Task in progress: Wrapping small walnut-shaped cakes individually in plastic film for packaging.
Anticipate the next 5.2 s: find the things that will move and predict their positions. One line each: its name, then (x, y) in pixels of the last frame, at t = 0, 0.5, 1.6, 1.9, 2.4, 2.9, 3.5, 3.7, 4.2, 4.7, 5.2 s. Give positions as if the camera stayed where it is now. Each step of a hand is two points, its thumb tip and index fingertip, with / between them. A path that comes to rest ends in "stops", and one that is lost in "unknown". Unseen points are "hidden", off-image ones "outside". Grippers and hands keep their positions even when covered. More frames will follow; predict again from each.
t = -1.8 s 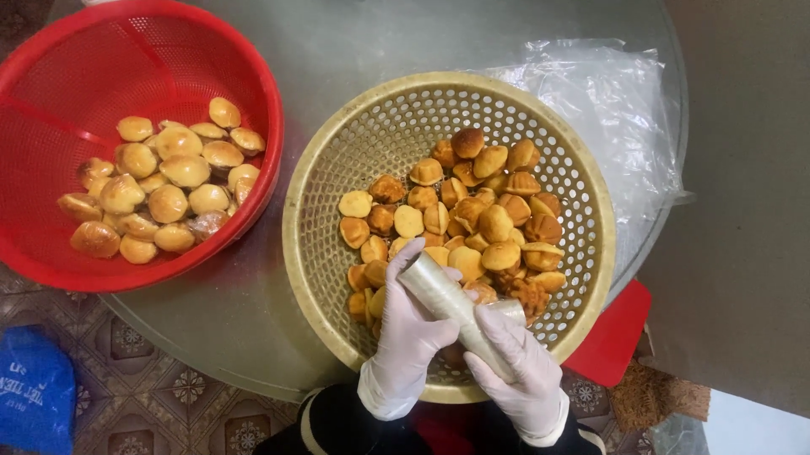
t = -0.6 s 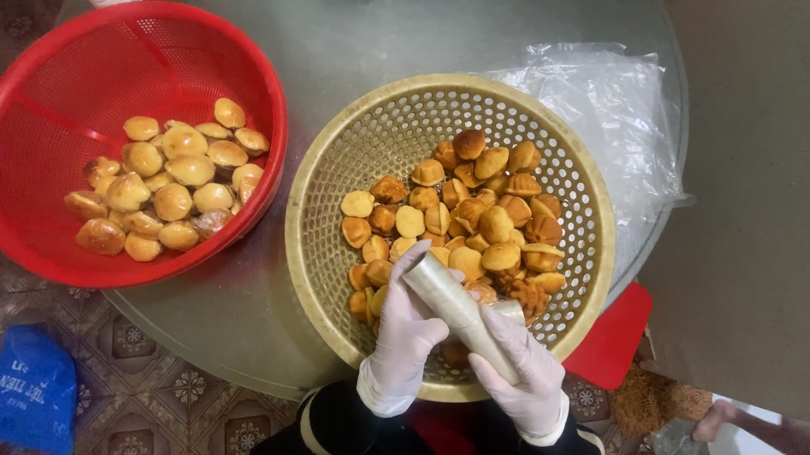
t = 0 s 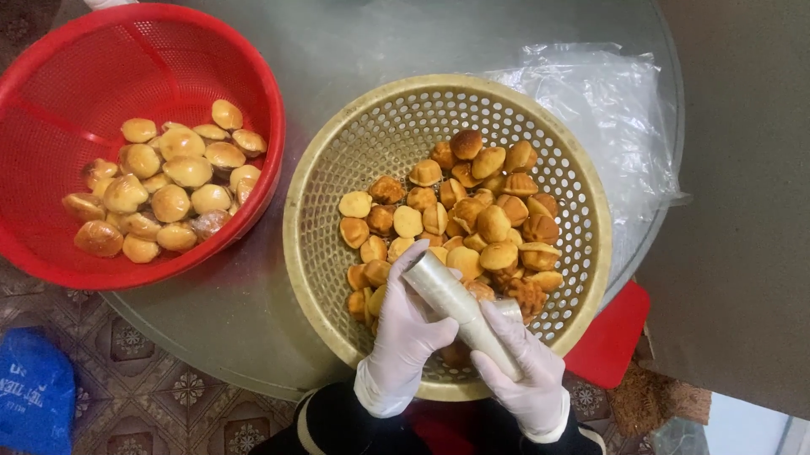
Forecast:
roll of plastic cling film: (464, 315) (459, 318) (464, 321) (457, 324) (455, 331) (464, 337) (463, 331) stops
left hand: (461, 326)/(427, 244) (466, 311)/(420, 251) (462, 300)/(439, 241) (463, 274)/(459, 236) (481, 262)/(480, 244) (471, 279)/(512, 250) (467, 362)/(463, 305) (465, 350)/(456, 300) (466, 348)/(461, 298) (468, 352)/(461, 301) (467, 352)/(459, 305)
right hand: (476, 353)/(494, 308) (471, 357)/(487, 311) (491, 339)/(473, 308) (486, 342)/(478, 306) (479, 362)/(476, 368) (454, 355)/(467, 347) (464, 324)/(459, 334) (462, 317)/(446, 325) (451, 327)/(452, 324) (462, 332)/(470, 337) (458, 335)/(463, 334)

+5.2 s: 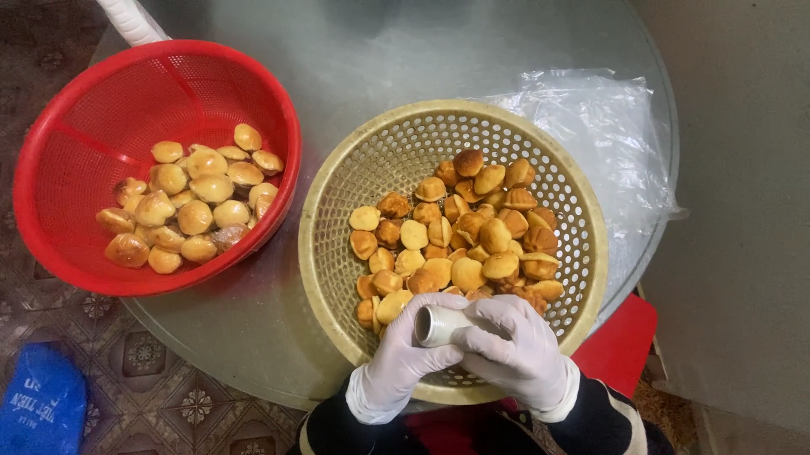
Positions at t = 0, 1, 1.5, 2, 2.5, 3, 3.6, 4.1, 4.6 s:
roll of plastic cling film: (463, 327) (464, 336) (453, 330) (453, 328) (450, 328) (453, 331) (478, 337) (491, 352) (495, 350)
left hand: (467, 349)/(460, 306) (427, 350)/(421, 304) (405, 332)/(407, 295) (404, 333)/(405, 287) (401, 340)/(405, 290) (434, 340)/(415, 291) (439, 332)/(464, 330) (460, 356)/(481, 355) (474, 356)/(506, 348)
right hand: (459, 336)/(463, 333) (488, 372)/(492, 312) (475, 345)/(488, 313) (475, 345)/(490, 315) (473, 338)/(489, 314) (473, 327)/(483, 316) (487, 373)/(510, 326) (582, 347)/(515, 330) (541, 317)/(516, 324)

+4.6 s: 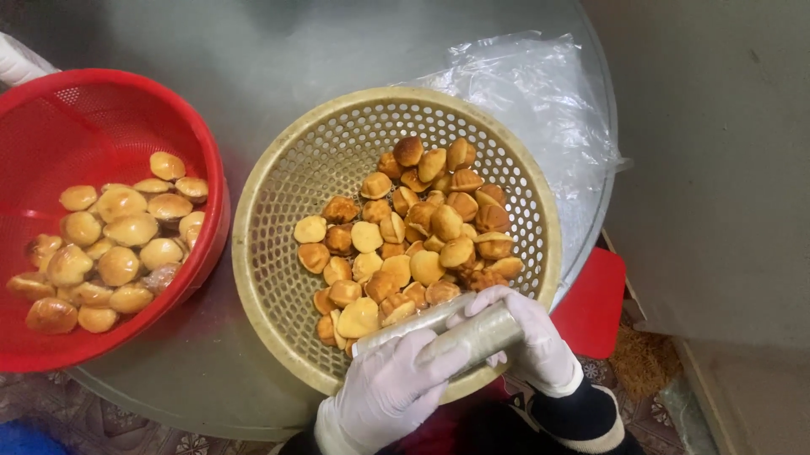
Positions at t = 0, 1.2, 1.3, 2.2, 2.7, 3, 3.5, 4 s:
roll of plastic cling film: (456, 349) (436, 356) (436, 357) (440, 360) (436, 353) (437, 349) (435, 343) (434, 327)
left hand: (436, 359)/(462, 348) (463, 379)/(462, 338) (462, 372)/(467, 341) (423, 360)/(431, 341) (427, 389)/(414, 381) (425, 388)/(423, 379) (410, 368)/(414, 326) (381, 343)/(408, 311)
right hand: (497, 304)/(475, 316) (503, 337)/(467, 329) (501, 338)/(466, 327) (491, 327)/(470, 313) (500, 311)/(477, 305) (503, 305)/(476, 303) (499, 309)/(472, 290) (486, 319)/(479, 282)

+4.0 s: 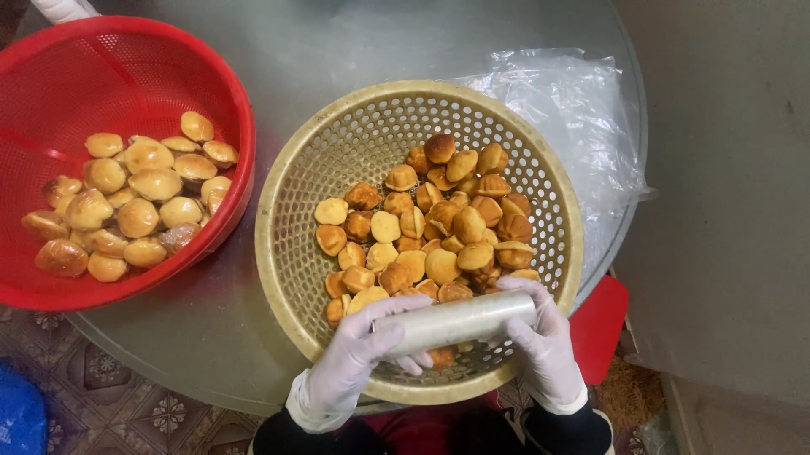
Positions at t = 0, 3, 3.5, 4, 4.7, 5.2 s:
roll of plastic cling film: (454, 322) (442, 299) (438, 292) (436, 285) (437, 254) (386, 244)
right hand: (508, 322)/(501, 285) (450, 318)/(458, 280) (442, 309)/(452, 272) (454, 295)/(453, 266) (442, 286)/(445, 235) (402, 278)/(408, 225)

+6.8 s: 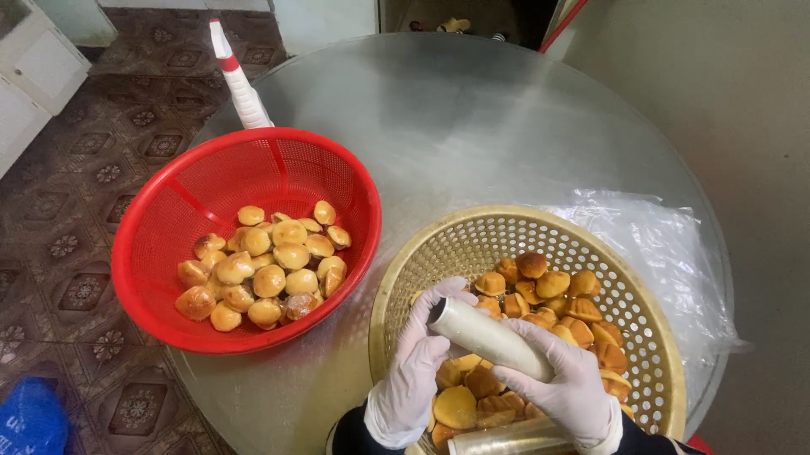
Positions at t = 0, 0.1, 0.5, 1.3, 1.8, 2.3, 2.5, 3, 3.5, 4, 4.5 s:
left hand: (446, 338)/(461, 288) (448, 345)/(463, 285) (445, 327)/(463, 298) (443, 334)/(464, 295) (447, 332)/(460, 279) (450, 331)/(462, 285) (449, 333)/(462, 285) (452, 331)/(462, 285) (453, 329)/(462, 287) (457, 329)/(461, 285) (473, 359)/(460, 272)

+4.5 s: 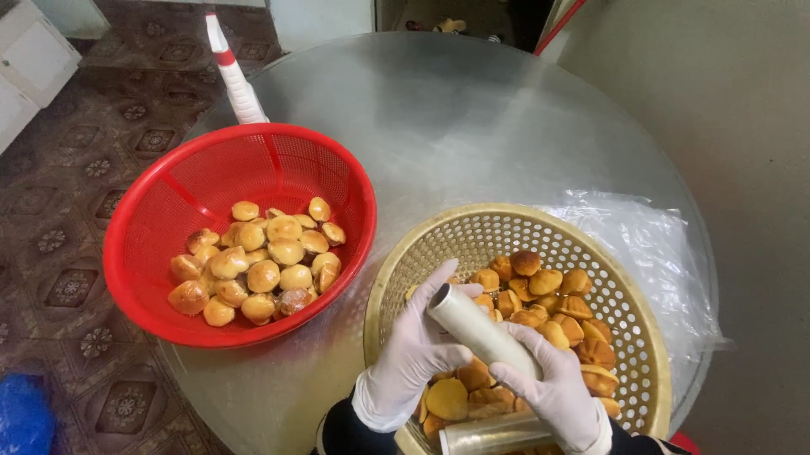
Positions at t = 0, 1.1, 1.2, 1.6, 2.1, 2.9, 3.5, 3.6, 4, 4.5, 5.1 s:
roll of plastic cling film: (485, 337) (464, 383) (464, 383) (466, 383) (462, 382) (466, 385) (468, 387) (469, 388) (464, 386) (454, 392) (475, 385)
left hand: (466, 350)/(453, 267) (489, 354)/(483, 289) (490, 356)/(483, 290) (493, 354)/(486, 291) (497, 358)/(481, 290) (498, 360)/(484, 297) (500, 366)/(494, 300) (501, 364)/(494, 299) (496, 356)/(497, 299) (484, 348)/(487, 307) (505, 358)/(472, 290)
right hand: (492, 370)/(495, 333) (522, 335)/(510, 329) (520, 337)/(512, 331) (513, 339)/(518, 332) (512, 333)/(510, 322) (523, 347)/(523, 327) (543, 340)/(532, 337) (537, 337)/(530, 339) (529, 334)/(526, 340) (517, 327)/(512, 336) (523, 322)/(516, 328)

